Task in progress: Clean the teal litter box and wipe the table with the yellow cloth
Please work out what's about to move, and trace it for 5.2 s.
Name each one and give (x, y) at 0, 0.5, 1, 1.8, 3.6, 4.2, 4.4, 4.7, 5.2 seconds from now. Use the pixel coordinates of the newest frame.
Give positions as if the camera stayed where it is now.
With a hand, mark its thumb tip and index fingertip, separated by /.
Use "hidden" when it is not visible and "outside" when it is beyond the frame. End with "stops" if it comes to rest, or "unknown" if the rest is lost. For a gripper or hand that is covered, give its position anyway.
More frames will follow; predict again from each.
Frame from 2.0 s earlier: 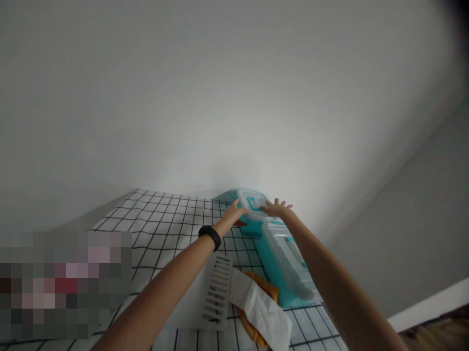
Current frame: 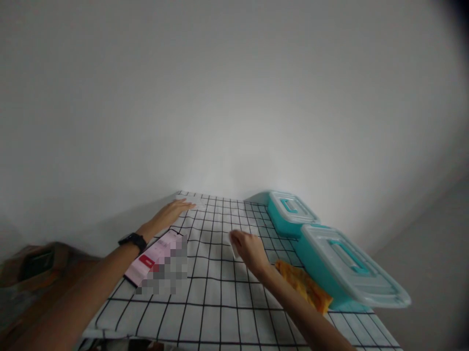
white slotted plastic panel: (188, 203) (179, 200) (170, 196) (355, 264) (325, 248) stops
white paper tissue: (237, 244) (207, 209) (207, 209) (207, 209) (193, 203) (144, 196) (129, 194) (150, 192) (195, 199)
yellow cloth: (303, 286) (303, 286) (279, 274) hidden (259, 209) (199, 203) (173, 213) (182, 197) (247, 215)
right hand: (234, 236)/(230, 241) (231, 247)/(232, 230) (275, 289)/(264, 265) unknown

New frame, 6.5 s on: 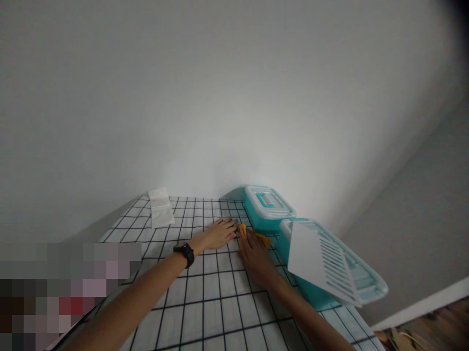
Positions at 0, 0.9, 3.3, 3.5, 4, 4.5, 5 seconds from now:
yellow cloth: (254, 236) hidden (286, 282) (262, 283) (249, 264) (262, 246) (252, 232)
smartphone with pink screen: (82, 297) (82, 297) hidden (44, 319) (85, 289) (83, 294) (89, 294)
left hand: (235, 235)/(240, 227) (143, 299)/(158, 263) unknown

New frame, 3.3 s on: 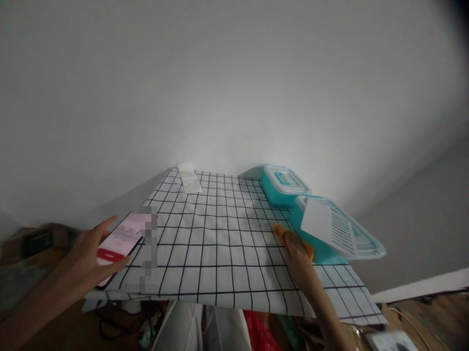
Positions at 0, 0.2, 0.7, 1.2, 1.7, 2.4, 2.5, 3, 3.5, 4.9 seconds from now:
yellow cloth: (293, 242) (272, 241) (262, 227) (275, 214) (267, 202) (231, 209) (226, 216) (271, 237) (267, 227) (213, 223)
smartphone with pink screen: hidden (126, 239) (147, 226) (148, 227) stops
right hand: (293, 255)/(282, 228) (268, 257)/(259, 231) (270, 228)/(265, 212) (282, 225)/(275, 206) (272, 212)/(267, 200) (237, 228)/(218, 214) (233, 240)/(211, 225) (273, 260)/(257, 233) (277, 239)/(269, 216) (226, 253)/(202, 230)

